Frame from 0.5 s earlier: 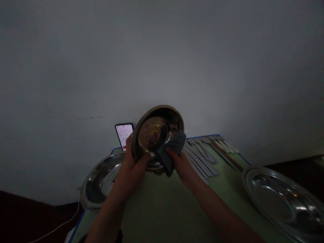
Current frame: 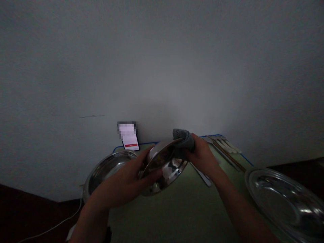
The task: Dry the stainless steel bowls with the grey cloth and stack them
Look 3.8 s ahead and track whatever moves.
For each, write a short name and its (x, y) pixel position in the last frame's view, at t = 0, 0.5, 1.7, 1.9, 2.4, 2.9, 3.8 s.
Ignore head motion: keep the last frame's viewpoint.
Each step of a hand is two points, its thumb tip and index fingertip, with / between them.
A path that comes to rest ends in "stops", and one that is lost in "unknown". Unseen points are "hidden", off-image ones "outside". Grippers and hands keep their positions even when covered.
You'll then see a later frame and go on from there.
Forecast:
round stainless steel bowl: (164, 166) (166, 161) (156, 146) (162, 154) (169, 189) (164, 154) (173, 181)
grey cloth: (183, 142) (192, 136) (176, 149) (180, 145) (173, 152) (179, 147) (182, 149)
left hand: (158, 172)/(160, 150) (153, 165)/(153, 139) unknown
right hand: (184, 148)/(181, 141) (181, 138)/(184, 137) (171, 149)/(170, 146) (175, 152)/(176, 141) (173, 159)/(172, 142) (174, 145)/(172, 146) (185, 150)/(183, 144)

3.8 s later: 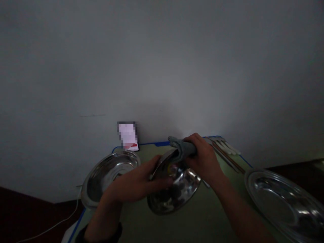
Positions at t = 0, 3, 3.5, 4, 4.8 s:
round stainless steel bowl: (173, 182) hidden hidden (174, 157) (175, 146)
grey cloth: (182, 149) (164, 166) (189, 145) (162, 171) (165, 169)
right hand: (185, 150)/(183, 144) (164, 172)/(156, 165) (182, 143)/(179, 140) (161, 176)/(154, 171) (163, 173)/(152, 167)

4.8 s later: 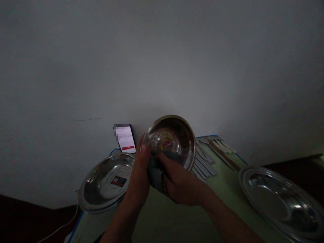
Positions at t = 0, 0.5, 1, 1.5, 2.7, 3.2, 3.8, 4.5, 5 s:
round stainless steel bowl: (169, 148) (186, 164) (185, 164) (177, 159) (155, 148) (163, 143) (149, 142) (177, 178) (159, 140)
grey cloth: (159, 171) (190, 140) (166, 157) (157, 156) (166, 128) (151, 160) (165, 141) (181, 137) (182, 139)
left hand: (144, 144)/(148, 134) (176, 157)/(169, 140) (155, 152)/(163, 140) (145, 142)/(160, 137) (144, 136)/(143, 126) (138, 141)/(138, 127) (138, 149)/(116, 133) (168, 150)/(172, 141) (147, 142)/(142, 128)
right hand: (157, 175)/(146, 169) (184, 139)/(181, 136) (167, 158)/(160, 143) (160, 160)/(153, 150) (164, 128)/(160, 124) (150, 160)/(143, 155) (170, 146)/(165, 128) (179, 143)/(177, 129) unknown

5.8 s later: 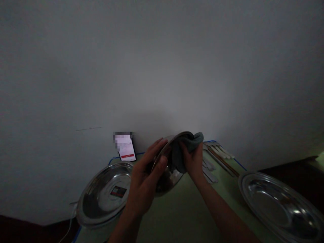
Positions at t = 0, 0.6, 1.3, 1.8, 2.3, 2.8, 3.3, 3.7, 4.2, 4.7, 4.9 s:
round stainless steel bowl: (171, 162) (155, 160) (172, 144) (169, 170) (166, 143) (163, 164) (167, 142) (170, 147) (167, 159) (171, 141) (170, 161)
grey cloth: (184, 148) (179, 155) (172, 159) (193, 147) (171, 161) (190, 151) (174, 157) (190, 149) (193, 145) (177, 156) (194, 147)
left hand: (166, 157)/(166, 142) (145, 158)/(143, 154) (162, 155)/(158, 145) (156, 177)/(160, 162) (156, 157)/(154, 146) (151, 161)/(149, 147) (163, 156)/(157, 144) (156, 155)/(156, 147) (154, 161)/(149, 143) (167, 160)/(157, 142) (159, 165)/(154, 147)
right hand: (182, 142)/(190, 138) (175, 150)/(177, 144) (173, 151)/(167, 149) (188, 149)/(191, 148) (174, 150)/(172, 147) (182, 151)/(184, 144) (172, 149)/(171, 146) (191, 142)/(190, 140) (185, 143)/(190, 141) (173, 150)/(171, 146) (186, 147)/(190, 142)

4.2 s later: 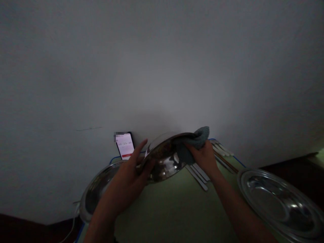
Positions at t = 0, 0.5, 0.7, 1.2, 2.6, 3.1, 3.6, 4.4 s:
round stainless steel bowl: (166, 157) (171, 139) (170, 159) (181, 138) (168, 158) (170, 147) (171, 151) (181, 157)
grey cloth: (191, 143) (176, 154) (193, 145) (183, 149) (191, 143) (180, 151) (183, 147) (185, 144)
left hand: (153, 159)/(149, 141) (166, 158)/(157, 140) (159, 162)/(153, 146) (170, 158)/(161, 140) (158, 157)/(158, 147) (159, 149)/(159, 146) (157, 146)/(159, 140) (171, 155)/(168, 140)
right hand: (184, 141)/(189, 139) (172, 148)/(171, 145) (185, 145)/(189, 140) (180, 143)/(177, 141) (184, 141)/(189, 135) (175, 149)/(188, 143) (187, 144)/(194, 143) (180, 148)/(183, 137)

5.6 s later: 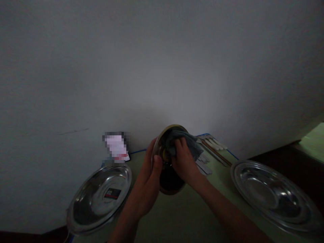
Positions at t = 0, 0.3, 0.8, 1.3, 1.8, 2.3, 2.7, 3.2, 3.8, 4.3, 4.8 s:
round stainless steel bowl: (172, 159) (166, 156) (145, 145) (156, 156) (165, 172) (165, 166) (168, 175) (170, 178) (165, 187) (165, 185) (167, 187)
grey cloth: (182, 143) (160, 170) (159, 156) (173, 155) (187, 162) (186, 143) (180, 149) (176, 150) (167, 161) (176, 168) (177, 170)
left hand: (159, 154)/(157, 139) (149, 148)/(148, 137) (124, 145)/(121, 142) unknown
right hand: (175, 155)/(169, 146) (162, 175)/(152, 172) (163, 179)/(155, 169) (176, 160)/(172, 160) (180, 160)/(181, 165) (183, 140)/(176, 148) (176, 150)/(178, 159) (177, 149)/(178, 158) (170, 157)/(164, 158) (170, 161)/(169, 162) (172, 164)/(171, 166)

